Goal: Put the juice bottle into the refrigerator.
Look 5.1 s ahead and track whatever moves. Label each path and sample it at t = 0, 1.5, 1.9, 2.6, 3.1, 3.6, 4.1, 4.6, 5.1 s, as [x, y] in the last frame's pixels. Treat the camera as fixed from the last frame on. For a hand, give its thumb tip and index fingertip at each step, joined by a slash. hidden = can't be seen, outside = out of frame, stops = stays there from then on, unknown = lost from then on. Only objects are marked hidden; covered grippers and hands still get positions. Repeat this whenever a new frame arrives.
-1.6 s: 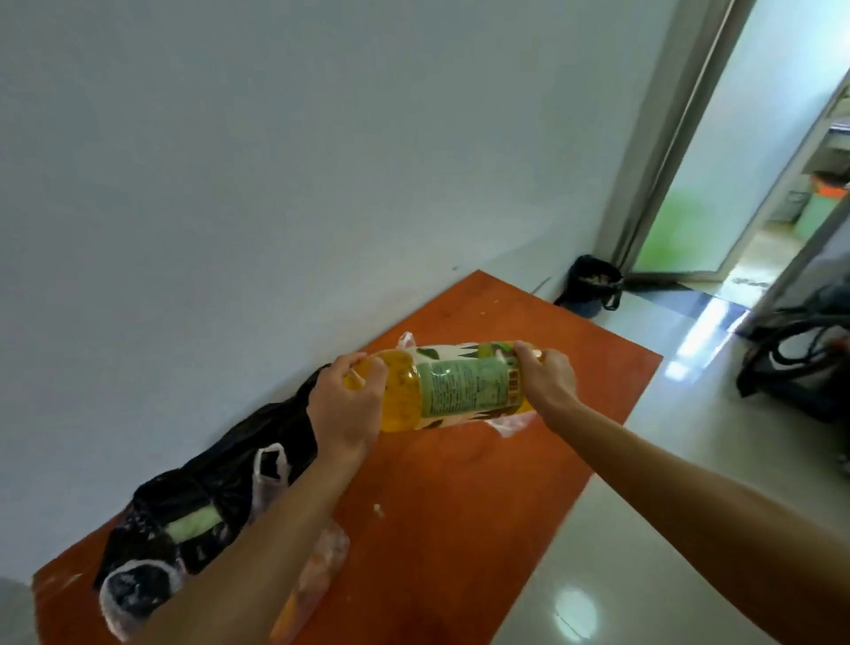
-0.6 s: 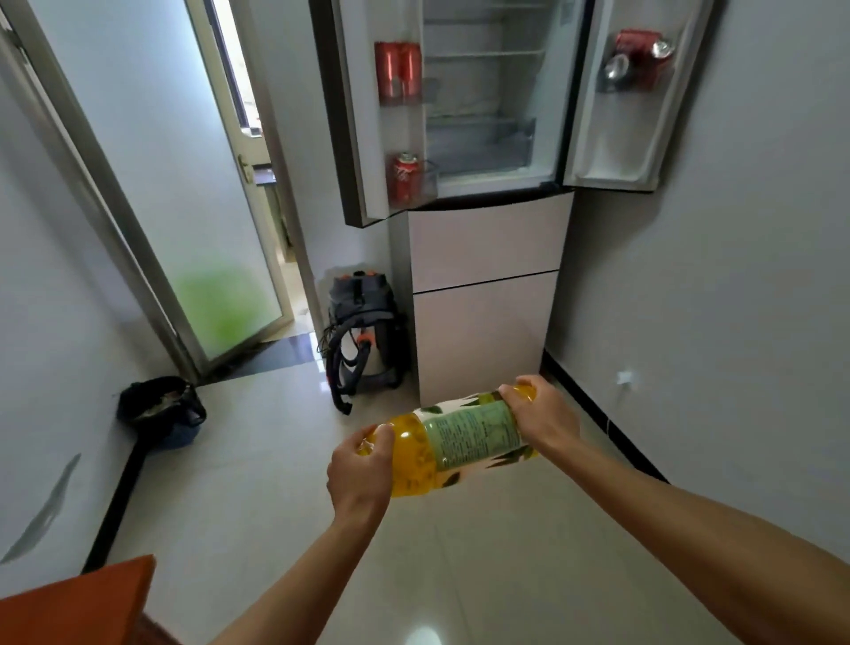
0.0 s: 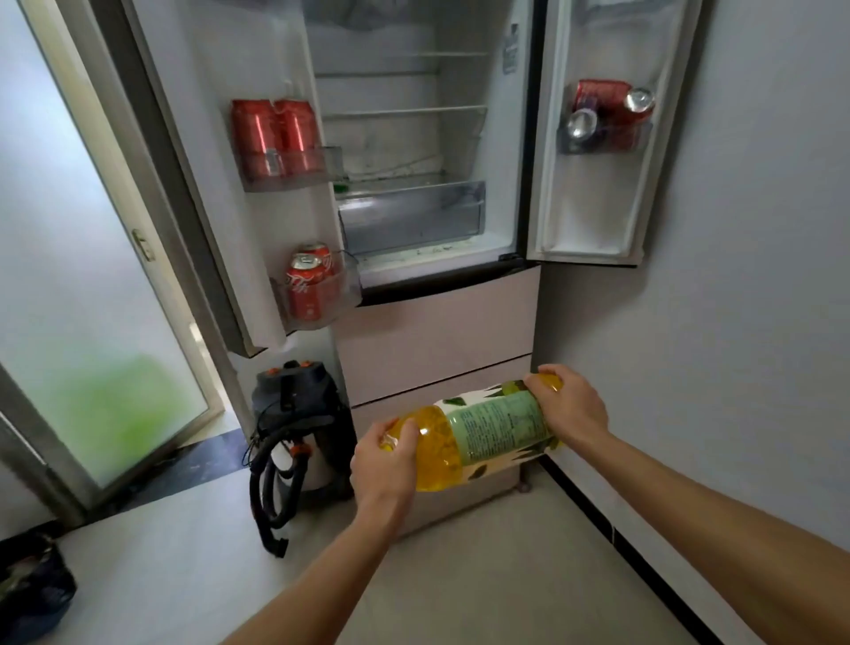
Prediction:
yellow juice bottle with green label: [475, 434] [379, 177] [368, 180] [370, 168] stops
clear plastic fridge drawer: [412, 217] [412, 217] [412, 217] [412, 217] [412, 217] [421, 217] [440, 219] [448, 222] [449, 222]
left hand: [412, 413]/[405, 413] [377, 153]/[358, 160] [371, 152]/[359, 164] [379, 157]/[366, 154] [390, 187]/[382, 184] [388, 209]/[387, 197] [398, 216]/[398, 201] [407, 242]/[401, 228] [326, 430]/[317, 429]
right hand: [528, 373]/[538, 369] [388, 145]/[388, 149] [374, 144]/[380, 153] [378, 155]/[372, 158] [411, 171]/[410, 172] [426, 204]/[429, 193] [439, 207]/[438, 196] [445, 219]/[442, 199] [333, 320]/[322, 312]

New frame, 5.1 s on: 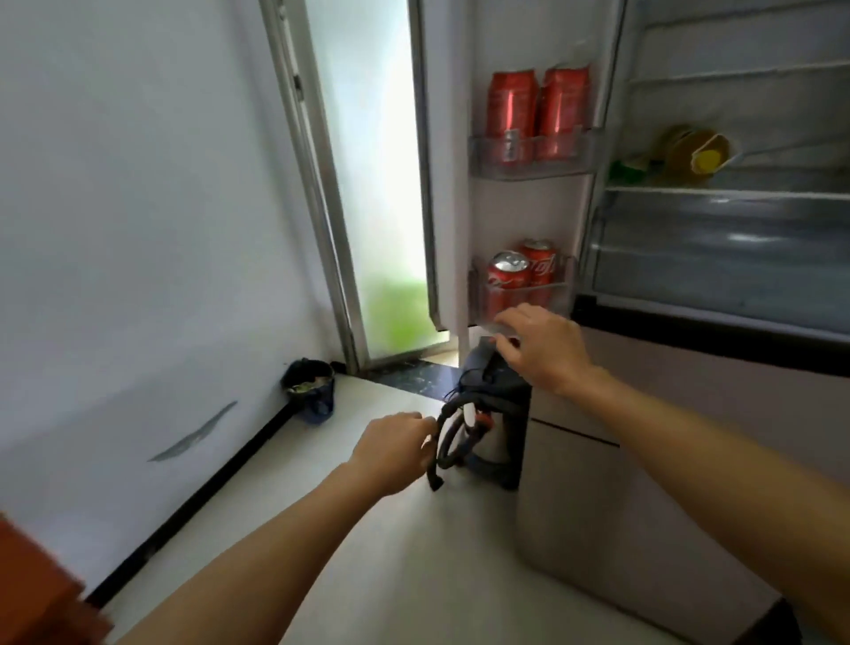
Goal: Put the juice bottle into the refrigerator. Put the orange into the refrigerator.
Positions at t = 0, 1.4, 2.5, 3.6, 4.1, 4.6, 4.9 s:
right hand: [499, 333]/[497, 319] outside outside outside outside outside outside

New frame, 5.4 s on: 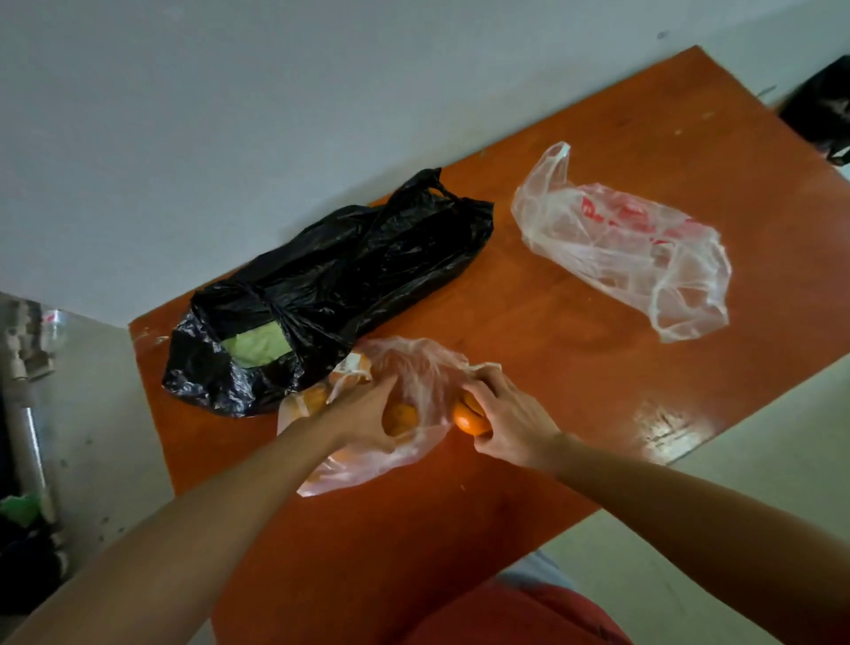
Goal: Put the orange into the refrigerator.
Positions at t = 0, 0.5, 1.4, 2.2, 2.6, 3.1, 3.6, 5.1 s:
clear plastic bag of oranges: [379, 412] [363, 437] hidden hidden hidden hidden hidden hidden
orange: [471, 414] [478, 449] outside outside hidden hidden hidden hidden
orange: [400, 420] [401, 448] outside outside outside hidden hidden hidden
left hand: [397, 446]/[398, 377] [404, 487]/[407, 408] outside outside unknown
right hand: [476, 443]/[463, 388] [473, 474]/[471, 409] outside outside unknown

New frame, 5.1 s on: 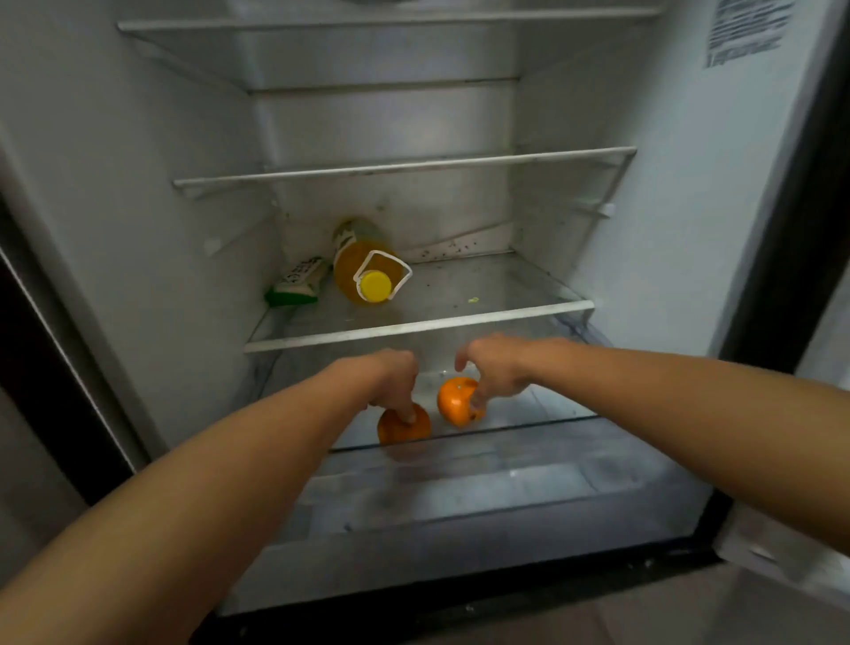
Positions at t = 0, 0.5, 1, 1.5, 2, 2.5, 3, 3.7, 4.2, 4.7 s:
left hand: [412, 417]/[405, 390] [358, 413]/[355, 403] outside unknown
right hand: [468, 407]/[457, 362] [445, 380]/[435, 355] outside unknown

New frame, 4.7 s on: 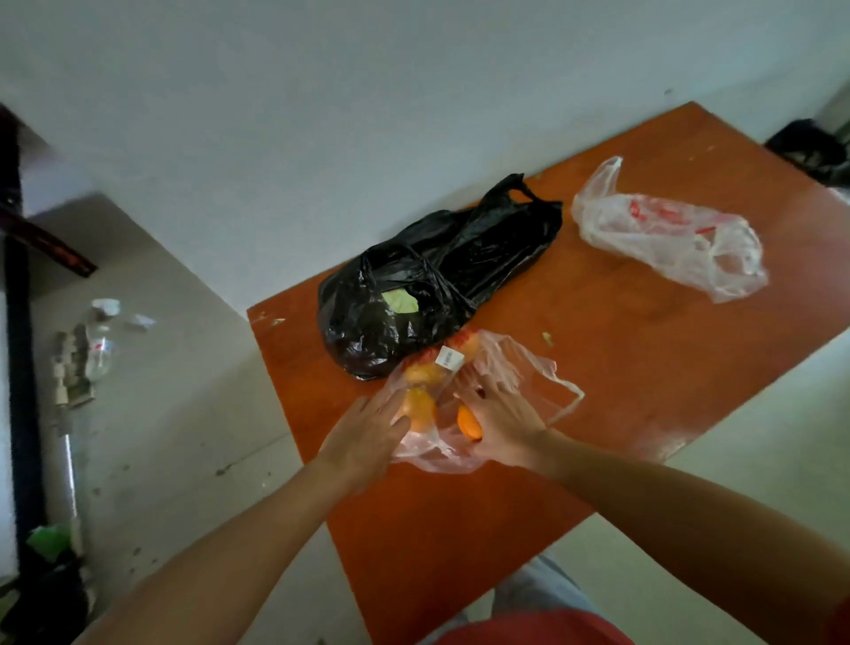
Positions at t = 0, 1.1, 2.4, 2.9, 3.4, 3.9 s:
clear plastic bag of oranges: [452, 403] [469, 374] [494, 389] hidden hidden hidden
orange: [470, 422] [516, 355] [768, 457] outside outside outside
orange: hidden hidden [678, 395] outside outside outside
left hand: [392, 448]/[410, 410] [453, 344]/[464, 314] [663, 429]/[714, 387] outside outside outside
right hand: [470, 449]/[455, 377] [512, 375]/[503, 333] [745, 483]/[781, 417] outside outside outside

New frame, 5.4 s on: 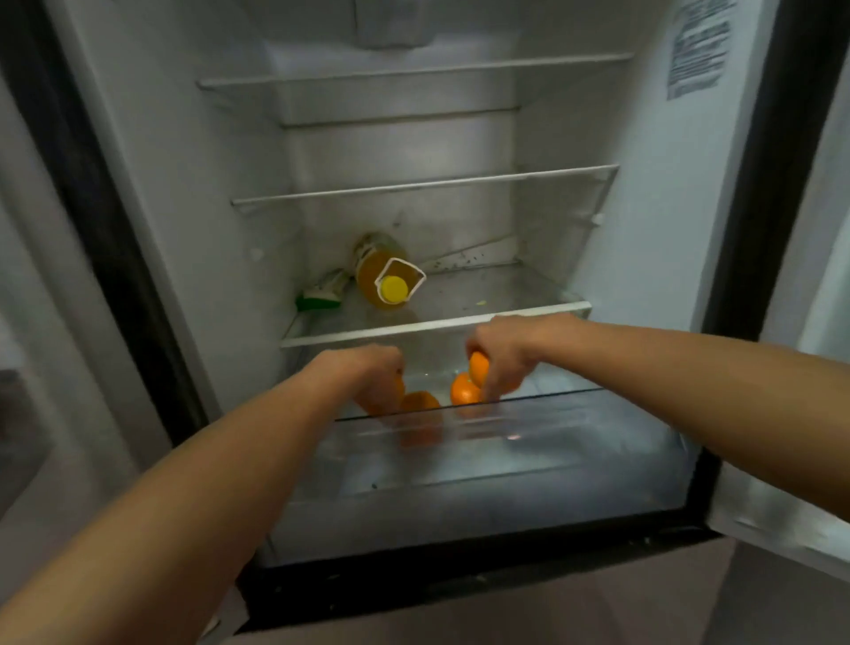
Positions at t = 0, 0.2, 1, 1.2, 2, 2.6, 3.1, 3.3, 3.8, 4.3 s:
orange: [483, 368] [447, 398] [463, 387] [472, 389] [472, 389] hidden hidden hidden hidden hidden
orange: [384, 392] [378, 401] [368, 410] [354, 433] [354, 433] hidden hidden hidden hidden hidden
left hand: [397, 401]/[397, 387] [390, 424]/[388, 397] [376, 398]/[370, 375] [371, 379]/[369, 363] outside unknown
right hand: [484, 404]/[479, 369] [454, 418]/[444, 391] [470, 399]/[463, 376] [478, 367]/[474, 348] outside unknown

